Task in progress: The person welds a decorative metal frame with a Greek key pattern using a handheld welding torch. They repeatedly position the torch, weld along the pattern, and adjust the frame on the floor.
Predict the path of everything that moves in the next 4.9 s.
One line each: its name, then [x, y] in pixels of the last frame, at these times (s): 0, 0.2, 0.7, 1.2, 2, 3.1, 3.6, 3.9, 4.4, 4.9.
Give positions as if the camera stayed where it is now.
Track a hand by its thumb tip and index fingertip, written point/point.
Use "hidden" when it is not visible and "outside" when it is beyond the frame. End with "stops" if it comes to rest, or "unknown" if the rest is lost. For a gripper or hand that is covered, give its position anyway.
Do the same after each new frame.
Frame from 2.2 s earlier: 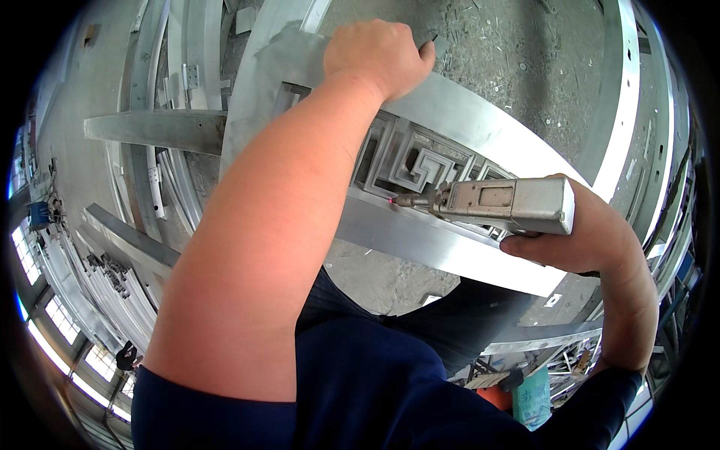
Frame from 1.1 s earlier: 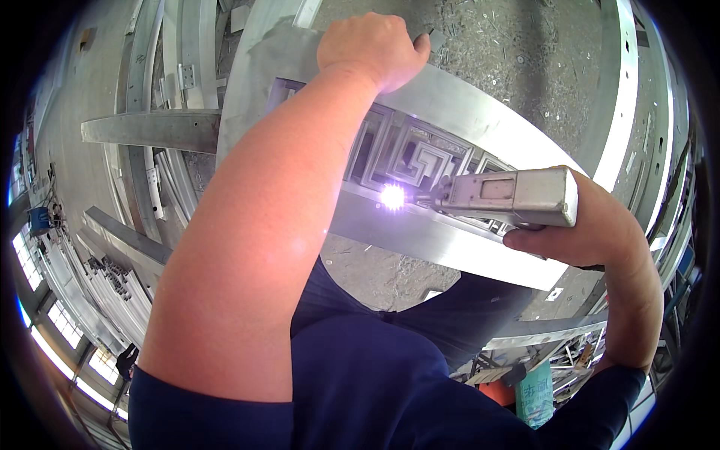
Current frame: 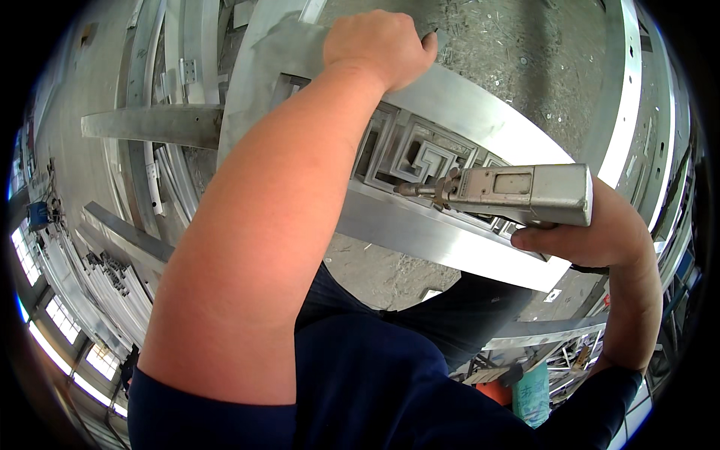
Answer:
handheld welding torch: [518, 192] [510, 192] [507, 194] [508, 193] [538, 208] [556, 231] [555, 231] [558, 231] [562, 234] [576, 235]
right hand: [521, 243]/[518, 190] [516, 239]/[514, 187] [511, 244]/[510, 197] [515, 242]/[513, 190] [546, 256]/[545, 207] [560, 269]/[561, 228] [559, 270]/[560, 226] [564, 270]/[567, 225] [566, 274]/[570, 232] [576, 275]/[576, 238]

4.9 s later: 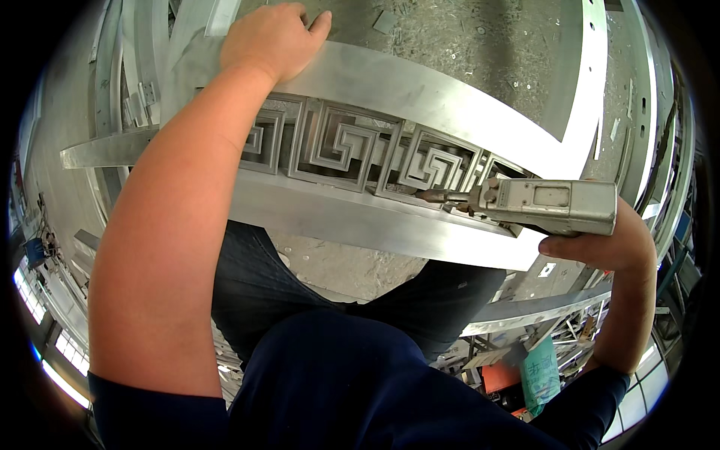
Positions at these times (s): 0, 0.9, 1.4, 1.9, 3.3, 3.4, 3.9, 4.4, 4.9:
handheld welding torch: [540, 205] [515, 208] [516, 212] [522, 214] [517, 213] [517, 213] [568, 225] [571, 227] [561, 226]
left hand: [324, 18]/[297, 29] [321, 14]/[296, 39] [320, 17]/[291, 36] [326, 15]/[300, 30] [321, 8]/[295, 24] [321, 9]/[296, 24] [322, 16]/[293, 28] [308, 16]/[282, 31] [306, 16]/[279, 29]
right hand: [544, 252]/[541, 208] [524, 253]/[535, 202] [527, 256]/[539, 203] [533, 256]/[545, 206] [526, 255]/[539, 206] [526, 255]/[539, 206] [570, 270]/[573, 228] [573, 267]/[569, 230] [563, 264]/[560, 224]

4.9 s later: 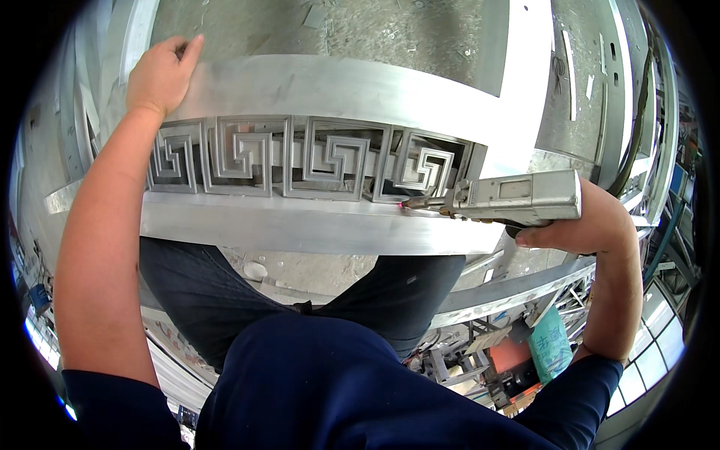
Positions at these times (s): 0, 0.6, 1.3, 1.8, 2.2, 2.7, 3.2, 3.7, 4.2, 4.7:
handheld welding torch: [515, 198] [514, 197] [523, 199] [527, 201] [579, 198] [602, 186] hidden [599, 291] [556, 209] [538, 207]
left hand: [200, 39]/[187, 56] [202, 38]/[188, 56] [201, 38]/[186, 56] [201, 38]/[186, 58] [203, 38]/[187, 58] [207, 38]/[194, 55] [216, 33]/[201, 50] [212, 35]/[197, 54] stops
right hand: [524, 244]/[516, 195] [525, 242]/[516, 196] [534, 242]/[524, 196] [536, 244]/[528, 201] [574, 251]/[579, 203] [569, 230]/[585, 197] [610, 394]/[632, 365] [580, 353]/[603, 296] [561, 269]/[559, 217] [550, 263]/[547, 215]

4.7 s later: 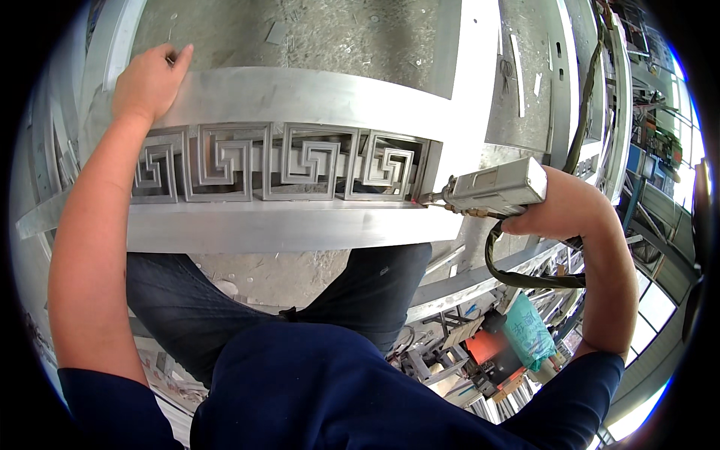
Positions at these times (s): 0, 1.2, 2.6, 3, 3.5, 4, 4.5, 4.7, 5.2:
handheld welding torch: [493, 188] [486, 191] [483, 32] [433, 46] [424, 65] stops
metal frame with Greek key pattern: [273, 162] [273, 162] [273, 162] [273, 162] [273, 162] [273, 162] [273, 162] [273, 162] [273, 131]
left hand: [186, 50]/[172, 62] [196, 50]/[179, 58] [189, 50]/[173, 68] [192, 48]/[174, 67] [198, 50]/[180, 68] [204, 50]/[184, 66] [200, 209]/[185, 187] [244, 295]/[236, 279] [252, 285]/[243, 266]
right hand: [511, 233]/[501, 194] [506, 232]/[499, 191] [463, 57]/[490, 50] [422, 76]/[441, 64] [416, 94]/[438, 81] [341, 216]/[364, 186] [321, 208]/[345, 184] [324, 209]/[348, 187] [337, 189]/[322, 184]

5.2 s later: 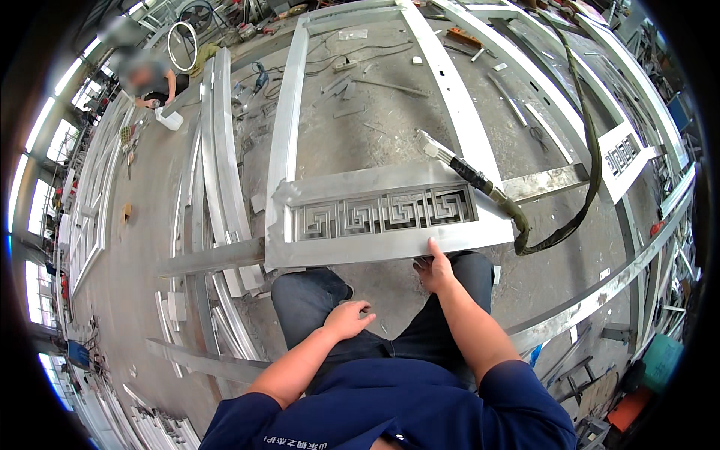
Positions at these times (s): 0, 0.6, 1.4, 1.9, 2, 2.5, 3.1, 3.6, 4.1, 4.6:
left hand: [372, 316]/[367, 307] [367, 292]/[357, 267] [390, 258]/[388, 234] [408, 251]/[407, 232] [419, 256]/[420, 237] [426, 249]/[425, 229] [403, 242]/[403, 223] [387, 248]/[384, 228] [372, 275]/[365, 255] [365, 271]/[360, 256]
right hand: [427, 242]/[420, 248] [435, 240]/[425, 247] [441, 243]/[425, 249] [444, 249]/[425, 253] [443, 249]/[424, 252] [445, 249]/[426, 253] [451, 247]/[431, 251] stops

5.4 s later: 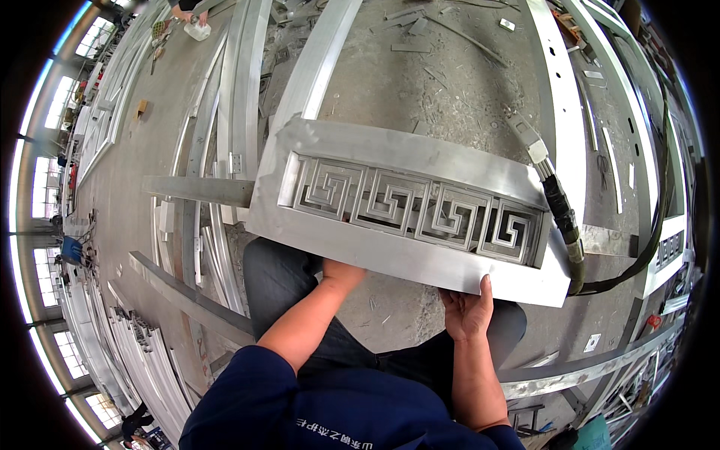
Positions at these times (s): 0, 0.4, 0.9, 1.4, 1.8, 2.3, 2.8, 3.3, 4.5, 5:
left hand: [368, 250]/[366, 233] [385, 271]/[385, 251] [425, 276]/[424, 264] [406, 320]/[416, 293] [370, 326]/[371, 301] [354, 323]/[355, 302] [357, 275]/[347, 243] [358, 260]/[349, 230] [370, 307]/[360, 293] [400, 277]/[395, 251]
right hand: [489, 276]/[463, 266] [487, 277]/[462, 266] [486, 277]/[459, 265] [486, 273]/[461, 265] [491, 270]/[467, 266] [491, 271]/[470, 269] [493, 275]/[471, 271] [488, 274]/[466, 269] [491, 275]/[468, 269] [505, 264]/[486, 260]

